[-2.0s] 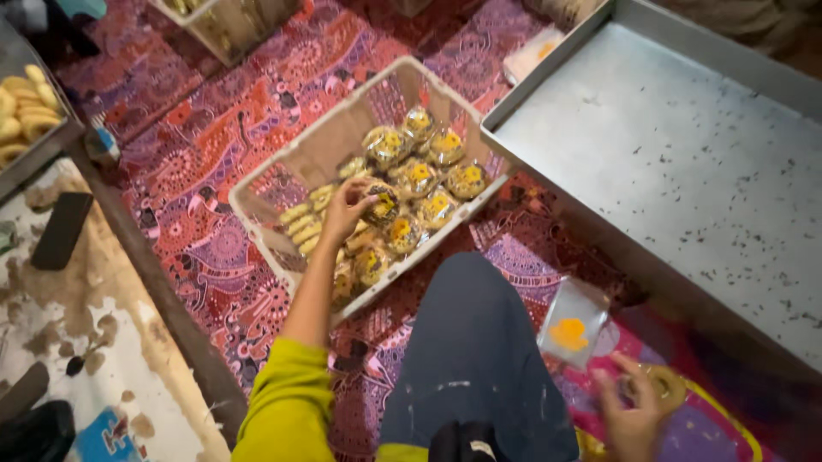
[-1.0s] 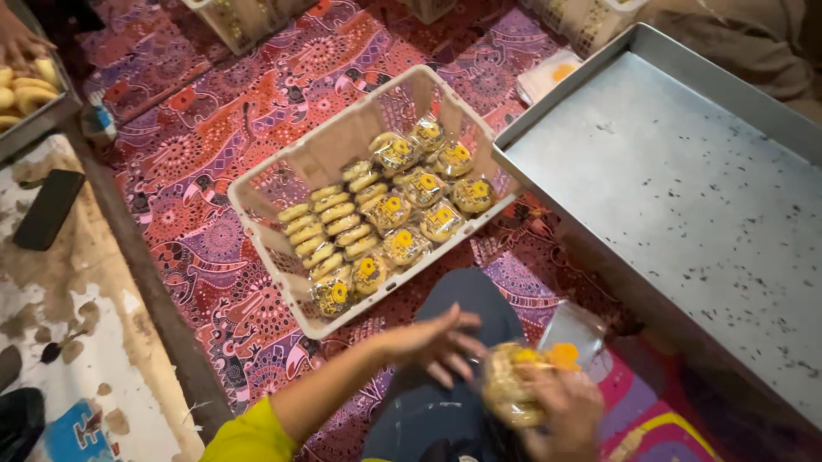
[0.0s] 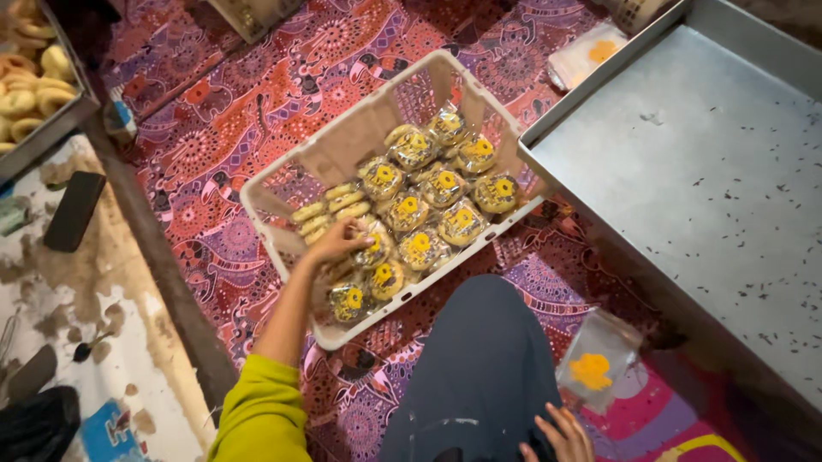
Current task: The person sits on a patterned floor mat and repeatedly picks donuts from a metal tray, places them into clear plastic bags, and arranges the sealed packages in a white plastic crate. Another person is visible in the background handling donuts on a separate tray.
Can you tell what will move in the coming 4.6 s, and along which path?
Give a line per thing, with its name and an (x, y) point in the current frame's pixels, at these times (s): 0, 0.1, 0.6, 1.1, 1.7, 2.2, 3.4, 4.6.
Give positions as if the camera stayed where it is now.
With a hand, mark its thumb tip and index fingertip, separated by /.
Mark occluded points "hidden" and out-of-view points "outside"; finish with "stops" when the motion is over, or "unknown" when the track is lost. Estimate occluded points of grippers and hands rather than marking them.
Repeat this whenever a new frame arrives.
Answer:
clear plastic bag with yellow label: hidden hidden (621, 352) (580, 355) (574, 330) (554, 333) (736, 442) outside
left hand: (370, 236)/(365, 228) (377, 237)/(365, 227) (595, 342)/(603, 299) (570, 337)/(585, 287) (567, 297)/(587, 310) (541, 299)/(567, 309) (733, 448)/(737, 424) outside
right hand: (517, 434)/(534, 410) (527, 438)/(540, 415) (650, 376)/(660, 355) (587, 311)/(591, 313) outside outside outside outside

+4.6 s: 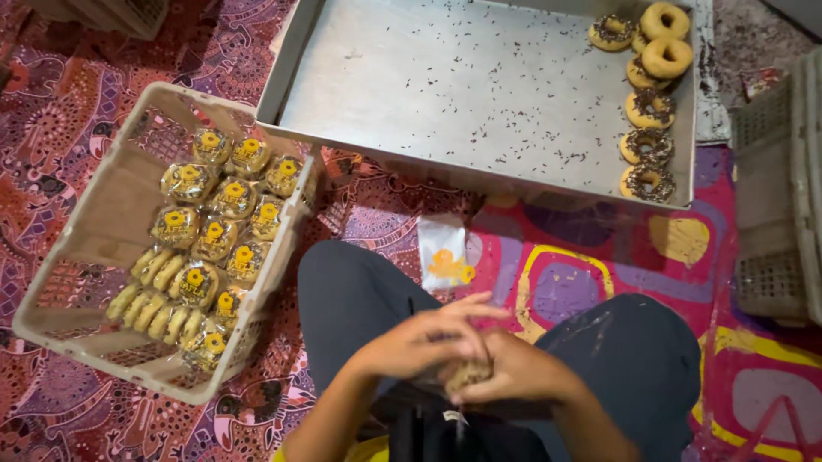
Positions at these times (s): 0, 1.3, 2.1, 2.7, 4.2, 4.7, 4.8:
chocolate sprinkle donut: (467, 373) (557, 243) (509, 260) stops
chocolate sprinkle donut: (647, 184) (647, 184) (647, 184) (647, 184) (554, 176) (442, 270) (442, 270)
clear plastic bag with yellow label: (467, 371) (556, 243) (509, 260) stops
clear plastic bag with yellow label: hidden hidden (481, 298) (478, 314) (451, 234) (400, 253) (401, 255)
left hand: (465, 357)/(484, 357) (512, 276)/(512, 265) (483, 262)/(482, 256) (440, 255)/(460, 248) (428, 217)/(451, 209) (383, 242)/(404, 232) (385, 238)/(407, 229)
right hand: (465, 400)/(454, 377) (564, 246)/(574, 244) (480, 277)/(482, 261) (503, 300)/(474, 294) (578, 211)/(630, 167) (543, 172)/(566, 130) (523, 163)/(556, 101)

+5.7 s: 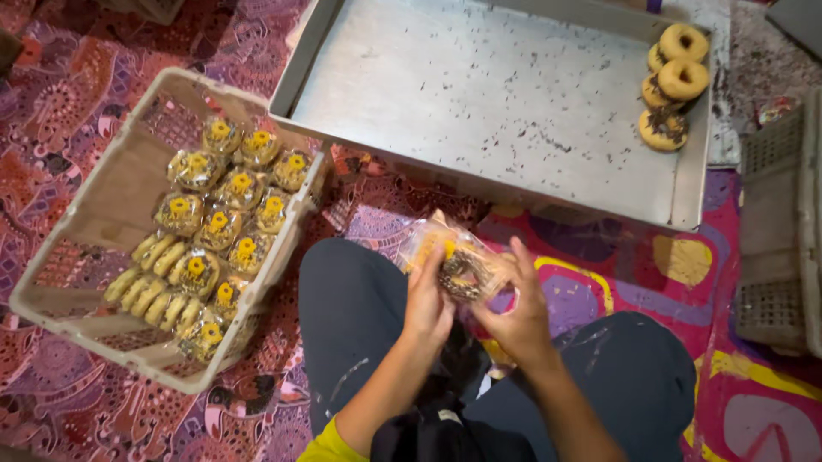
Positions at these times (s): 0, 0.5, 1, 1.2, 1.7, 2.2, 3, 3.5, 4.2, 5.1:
chocolate sprinkle donut: (465, 275) (368, 248) (385, 244) (414, 241) (467, 258) (477, 297) (497, 375) (451, 373) (480, 361) (369, 301)
chocolate sprinkle donut: (426, 270) (422, 271) (482, 207) (538, 149) (574, 136) stops
clear plastic bag with yellow label: (447, 261) (370, 245) (394, 245) (421, 245) (470, 260) (516, 355) (498, 371) (456, 359) (480, 361) (369, 301)
left hand: (433, 249)/(440, 232) (362, 238)/(370, 231) (371, 237)/(382, 228) (403, 233)/(410, 223) (458, 266)/(430, 237) (501, 346)/(500, 349) (491, 348)/(502, 340) (458, 327)/(465, 326) (473, 388)/(483, 391) (349, 316)/(346, 318)
right hand: (469, 303)/(522, 239) (441, 276)/(443, 236) (485, 233)/(503, 187) (512, 184)/(577, 111) (489, 272)/(489, 260) (531, 325)/(536, 312) (522, 357)/(524, 334) (548, 327)/(552, 307) (490, 382)/(477, 335) (400, 303)/(399, 306)

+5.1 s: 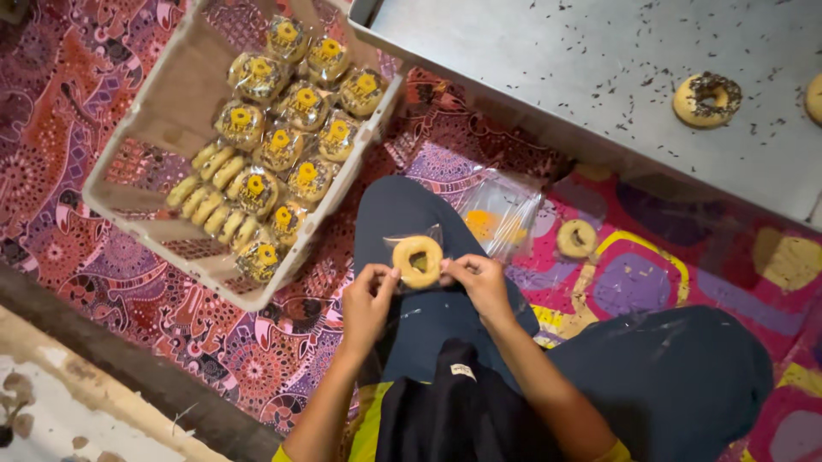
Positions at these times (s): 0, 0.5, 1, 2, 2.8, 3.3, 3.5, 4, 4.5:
chocolate sprinkle donut: (417, 261) (571, 239) (581, 238) stops
chocolate sprinkle donut: (706, 99) (706, 99) (706, 99) (706, 99) (575, 228) (580, 283) (574, 308) (539, 334) (520, 343)
clear plastic bag with yellow label: (417, 261) (571, 239) (581, 238) stops
clear plastic bag with yellow label: hidden (487, 227) (492, 226) (459, 183) (556, 205) (568, 269) (574, 291) (545, 319) (518, 338)
left hand: (395, 272)/(391, 274) (473, 201)/(456, 181) (489, 226)/(466, 187) (445, 170)/(465, 169) (546, 202)/(548, 186) (564, 249)/(539, 212) (561, 264)/(576, 258) (533, 313)/(553, 309) (511, 276)/(539, 274)
right hand: (446, 265)/(444, 267) (567, 242)/(582, 233) (583, 238)/(594, 231) (636, 162)/(665, 118) (582, 264)/(677, 197) (610, 263)/(614, 250) (630, 286)/(633, 263) (658, 324)/(678, 288) (524, 308)/(521, 298)

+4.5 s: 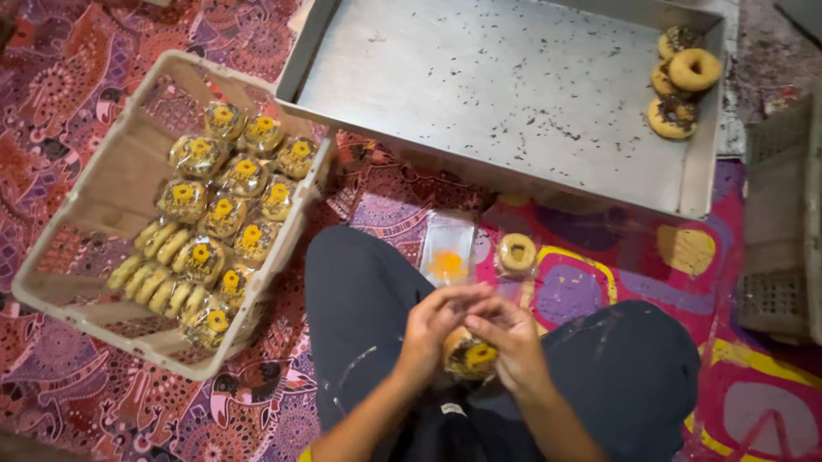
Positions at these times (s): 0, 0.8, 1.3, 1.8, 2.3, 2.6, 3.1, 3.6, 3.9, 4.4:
chocolate sprinkle donut: (516, 259) (516, 259) (484, 303) (446, 356) (182, 302) (185, 298) (141, 289) (131, 300) (125, 306) (126, 296)
chocolate sprinkle donut: (516, 252) (516, 252) (521, 265) (445, 342) (175, 317) (180, 308) (150, 272) (141, 260) stops
chocolate sprinkle donut: (470, 353) (423, 295) (519, 257) (455, 320) (181, 324) (185, 315) (171, 315) stops
clear plastic bag with yellow label: hidden hidden hidden (449, 353) (190, 298) (190, 295) (145, 288) (134, 299) (127, 306) (126, 296)
clear plastic bag with yellow label: (516, 252) (516, 252) (521, 265) (445, 342) (175, 317) (180, 308) (150, 272) (141, 260) stops
clear plastic bag with yellow label: (470, 350) (423, 293) (521, 256) (452, 323) (178, 325) (184, 316) (171, 315) stops
left hand: (450, 288)/(476, 283) (408, 314)/(405, 304) (502, 258)/(494, 247) (437, 378)/(428, 290) (167, 299)/(174, 300) (177, 288)/(143, 295) (142, 247)/(118, 261) (153, 275)/(109, 280) (167, 286)/(117, 279) (199, 222)/(195, 221)
right hand: (472, 322)/(469, 314) (447, 295)/(445, 285) (531, 258)/(525, 253) (472, 317)/(448, 302) (457, 320)/(425, 324) (454, 321)/(424, 320) (447, 320)/(417, 323) (451, 329)/(421, 327) (462, 323)/(431, 319) (472, 319)/(438, 311)

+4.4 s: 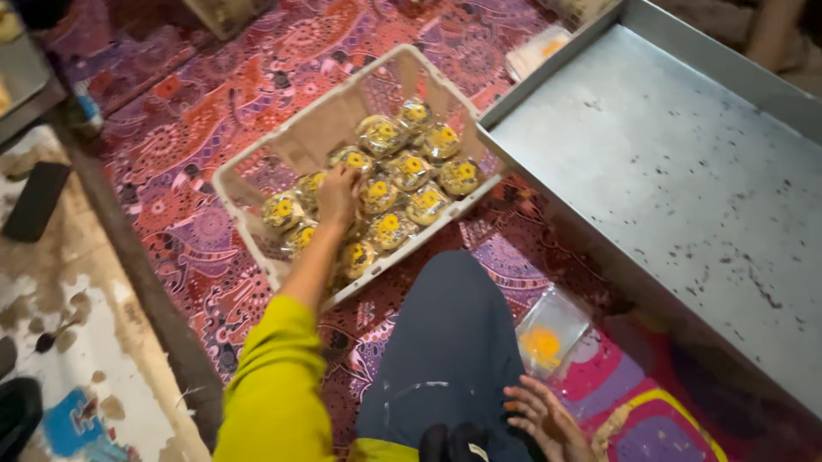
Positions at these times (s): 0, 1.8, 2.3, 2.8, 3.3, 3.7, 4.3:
chocolate sprinkle donut: outside outside outside (653, 391) (575, 318) (592, 407) hidden
clear plastic bag with yellow label: hidden (571, 308) (603, 291) (634, 358) (586, 331) (614, 391) (614, 433)
left hand: (365, 183)/(363, 181) (567, 281)/(589, 298) (588, 270)/(622, 284) (622, 328)/(634, 332) (596, 326)/(594, 318) (602, 396)/(605, 386) (591, 450)/(615, 441)
right hand: (559, 405)/(522, 373) (665, 399)/(678, 371) outside (629, 407)/(760, 394) (622, 378)/(680, 343) (605, 366)/(641, 340) (620, 405)/(637, 387)

